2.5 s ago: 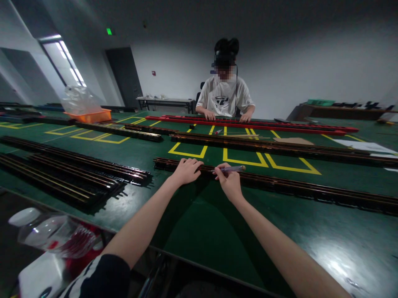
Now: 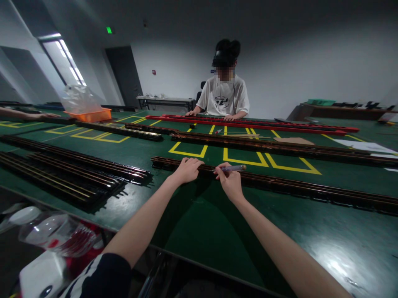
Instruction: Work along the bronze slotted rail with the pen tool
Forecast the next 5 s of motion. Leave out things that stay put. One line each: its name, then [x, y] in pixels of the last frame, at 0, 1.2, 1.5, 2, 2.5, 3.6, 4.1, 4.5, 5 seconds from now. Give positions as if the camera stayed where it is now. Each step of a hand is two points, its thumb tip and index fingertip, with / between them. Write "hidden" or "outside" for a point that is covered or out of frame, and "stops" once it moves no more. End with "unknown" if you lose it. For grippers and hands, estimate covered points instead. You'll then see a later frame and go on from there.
left hand: [196, 169]/[204, 165] [203, 173]/[203, 165] [208, 174]/[203, 166] [208, 173]/[203, 166] [204, 171]/[204, 165] [203, 170]/[205, 165] stops

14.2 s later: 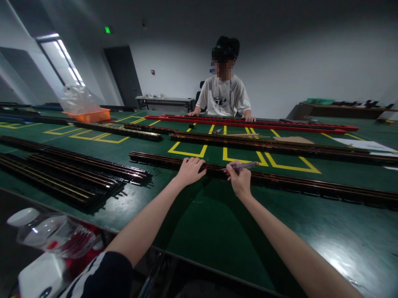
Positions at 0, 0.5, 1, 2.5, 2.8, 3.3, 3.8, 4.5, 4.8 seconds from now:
left hand: [206, 169]/[205, 164] [206, 169]/[204, 164] [206, 169]/[205, 164] [200, 166]/[206, 163] [198, 166]/[206, 163] [200, 168]/[205, 164] [208, 170]/[205, 164] [208, 170]/[206, 165] [206, 169]/[205, 164]

